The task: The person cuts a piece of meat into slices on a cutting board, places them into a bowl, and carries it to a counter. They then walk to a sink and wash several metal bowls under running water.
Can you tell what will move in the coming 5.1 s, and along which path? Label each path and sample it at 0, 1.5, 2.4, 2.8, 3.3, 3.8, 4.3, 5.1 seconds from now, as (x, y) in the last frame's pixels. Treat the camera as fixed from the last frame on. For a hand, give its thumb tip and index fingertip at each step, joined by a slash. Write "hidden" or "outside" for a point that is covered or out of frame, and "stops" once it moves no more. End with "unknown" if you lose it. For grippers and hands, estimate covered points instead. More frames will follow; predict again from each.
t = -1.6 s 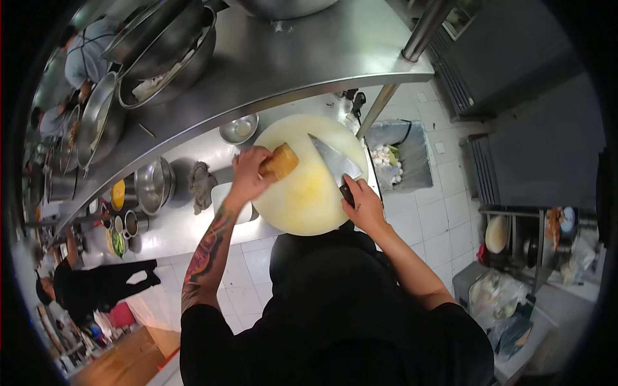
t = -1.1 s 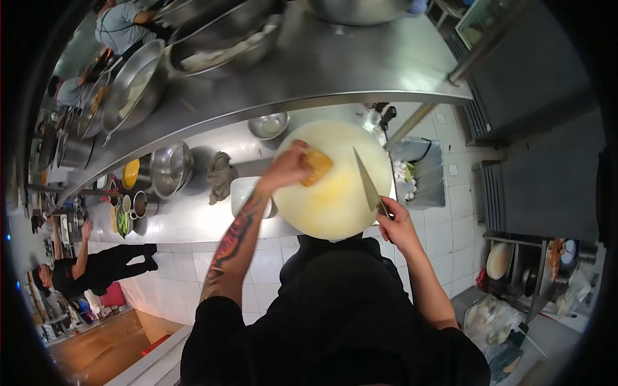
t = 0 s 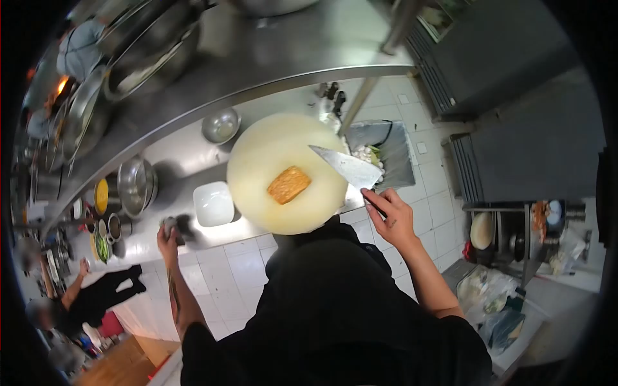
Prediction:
large black-handled kitchen knife: (351, 171) (461, 188) (437, 201) (350, 185) (331, 174) (333, 177) (318, 173) (315, 174)
golden-brown pork block: (289, 184) (289, 184) (289, 184) (289, 184) (279, 183) (270, 181) (266, 183) (274, 182)
gray cloth rag: (175, 230) (421, 137) (404, 133) (158, 238) (167, 242) (167, 242) (171, 238) (166, 233)
left hand: (173, 226)/(168, 220) (413, 132)/(409, 125) (399, 131)/(391, 125) (152, 233)/(151, 233) (300, 193)/(306, 190) (261, 189)/(254, 182) (168, 229)/(158, 225) (262, 183)/(251, 166)
right hand: (375, 202)/(370, 188) (467, 201)/(459, 198) (444, 212)/(441, 211) (376, 207)/(372, 188) (349, 197)/(349, 177) (352, 196)/(351, 178) (342, 190)/(339, 172) (338, 190)/(336, 173)

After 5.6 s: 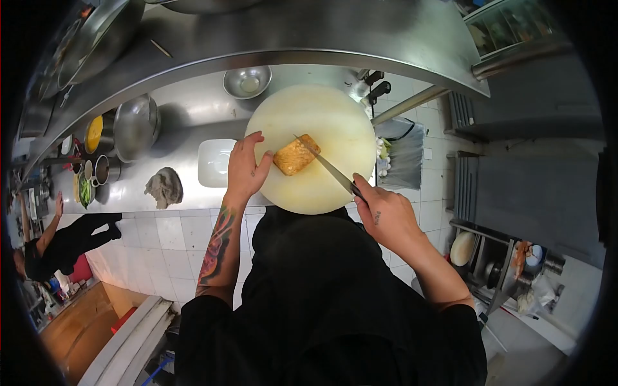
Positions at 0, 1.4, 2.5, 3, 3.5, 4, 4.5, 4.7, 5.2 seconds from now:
large black-handled kitchen knife: (331, 169) (345, 155) (287, 148) (299, 152) (307, 170) (296, 179) (289, 168) (281, 157) (290, 154)
golden-brown pork block: (296, 154) (296, 154) (282, 159) (278, 158) (272, 162) (269, 161) (271, 161) stops
left hand: (269, 151)/(260, 133) (159, 181)/(154, 175) (289, 167)/(277, 149) (284, 165)/(268, 145) (178, 167)/(169, 163) (281, 166)/(266, 153) stops
right hand: (363, 198)/(361, 176) (376, 184)/(376, 167) (313, 164)/(322, 162) (318, 175)/(328, 170) (338, 198)/(340, 177) (326, 204)/(331, 192) (311, 183)/(322, 177) (305, 176)/(314, 170) (315, 175)/(324, 168)

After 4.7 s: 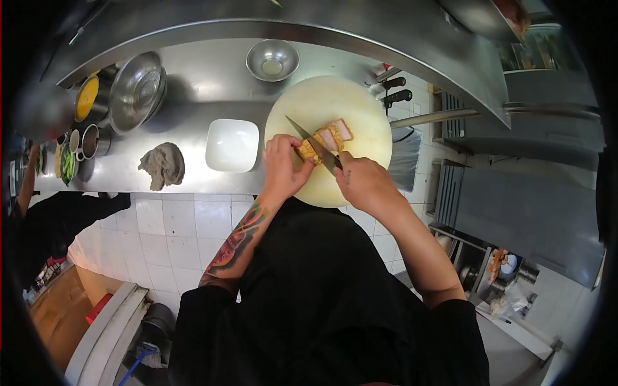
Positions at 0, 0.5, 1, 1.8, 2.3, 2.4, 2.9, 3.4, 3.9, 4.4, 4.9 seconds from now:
large black-handled kitchen knife: (319, 149) (327, 147) (387, 154) (385, 154) (386, 155) stops
golden-brown pork block: (305, 151) (309, 151) (297, 116) (317, 97) stops
pink pork belly chunk: (342, 130) (342, 130) (342, 130) (342, 130) (342, 130) (344, 132) (358, 157) stops
pink pork belly chunk: (330, 138) (330, 138) (330, 138) (330, 138) (318, 177) (317, 175) (314, 170) stops
pink pork belly chunk: hidden (327, 146) (327, 146) (297, 133) (292, 123) stops
left hand: (309, 158)/(298, 141) (311, 161)/(299, 138) (297, 126)/(304, 100) (288, 133)/(319, 117) (314, 171)/(343, 159) (330, 161)/(356, 143) (251, 142)/(260, 111) (165, 162)/(165, 154) (310, 182)/(318, 162) (313, 186)/(321, 167) (296, 140)/(298, 118)
right hand: (343, 170)/(351, 166) (350, 170)/(357, 165) (391, 183)/(395, 179) (393, 180)/(396, 177) (393, 180)/(397, 177) (393, 180)/(396, 177) (399, 186)/(401, 177) (396, 183)/(402, 175) stops

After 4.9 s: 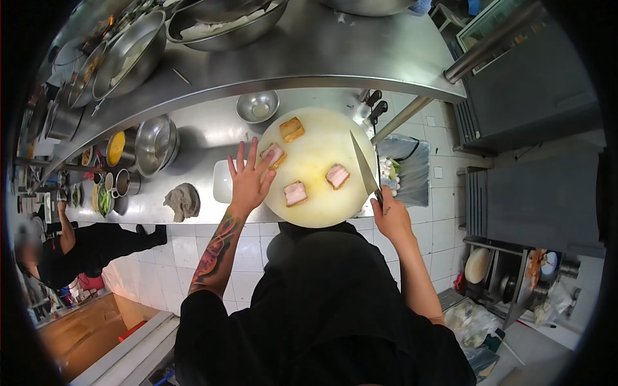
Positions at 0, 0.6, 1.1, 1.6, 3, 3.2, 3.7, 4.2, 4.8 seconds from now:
large black-handled kitchen knife: (366, 169) (368, 170) (363, 189) (337, 163) (353, 191) (351, 190) (357, 162) (375, 182) (365, 188)
pink pork belly chunk: (337, 176) (337, 176) (340, 177) (340, 177) (336, 170) (337, 170) (336, 172) (340, 174) (349, 156)
left hand: (273, 169)/(272, 151) (266, 128)/(282, 156) (339, 187)/(344, 179) (337, 186)/(343, 179) (334, 189)/(334, 183) (335, 188)/(335, 182) (341, 188)/(335, 163) (342, 183)/(346, 152) (308, 189)/(317, 159)
right hand: (375, 199)/(381, 188) (377, 198)/(385, 188) (387, 213)/(392, 209) (356, 181)/(363, 177) (376, 211)/(385, 208) (374, 211)/(382, 208) (376, 183)/(381, 179) (386, 202)/(391, 198) (383, 211)/(385, 199)

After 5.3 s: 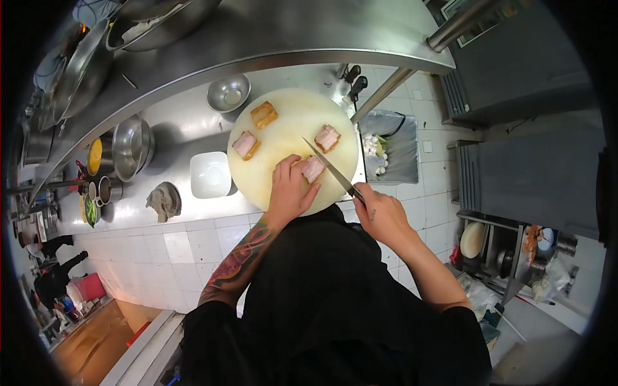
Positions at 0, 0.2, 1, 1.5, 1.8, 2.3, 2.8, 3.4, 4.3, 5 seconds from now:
large black-handled kitchen knife: (335, 172) (337, 184) (323, 176) (301, 152) (321, 182) (309, 159) (338, 161) (295, 174) (272, 165) (265, 166)
pink pork belly chunk: (246, 146) (246, 146) (246, 146) (246, 146) (246, 146) (246, 146) (246, 146) (277, 178) (276, 176) (275, 173)
left hand: (313, 181)/(307, 159) (314, 182)/(313, 166) (309, 183)/(310, 171) (310, 183)/(309, 172) (306, 185)/(306, 176) (307, 184)/(305, 170) (324, 181)/(304, 145) (279, 186)/(271, 162) (274, 189)/(273, 176) (267, 192)/(267, 181)
right hand: (359, 198)/(362, 189) (361, 208)/(364, 199) (350, 199)/(357, 194) (321, 173)/(328, 166) (347, 206)/(355, 201) (330, 182)/(338, 177) (353, 189)/(361, 188) (312, 199)/(319, 196) (295, 189)/(300, 182) (286, 186)/(291, 182)

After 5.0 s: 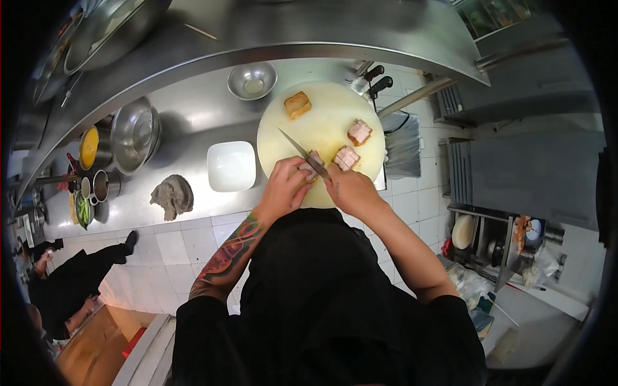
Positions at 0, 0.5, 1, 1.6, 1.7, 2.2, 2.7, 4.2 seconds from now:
large black-handled kitchen knife: (307, 156) (303, 163) (357, 140) (329, 104) (326, 109) (325, 124) (322, 122) (318, 126)
golden-brown pork block: (297, 105) (297, 105) (297, 105) (299, 107) (301, 117) stops
left hand: (307, 183)/(309, 171) (305, 182)/(306, 175) (313, 180)/(304, 147) (302, 120)/(291, 90) (305, 129)/(293, 100) (302, 124)/(292, 106) (302, 124)/(295, 106) (294, 132)/(280, 113)
right hand: (330, 177)/(334, 173) (332, 190)/(335, 187) (368, 166)/(374, 162) (344, 120)/(348, 114) (345, 124)/(348, 118) (350, 138)/(352, 134) (346, 135)/(349, 129) (340, 141)/(347, 138)

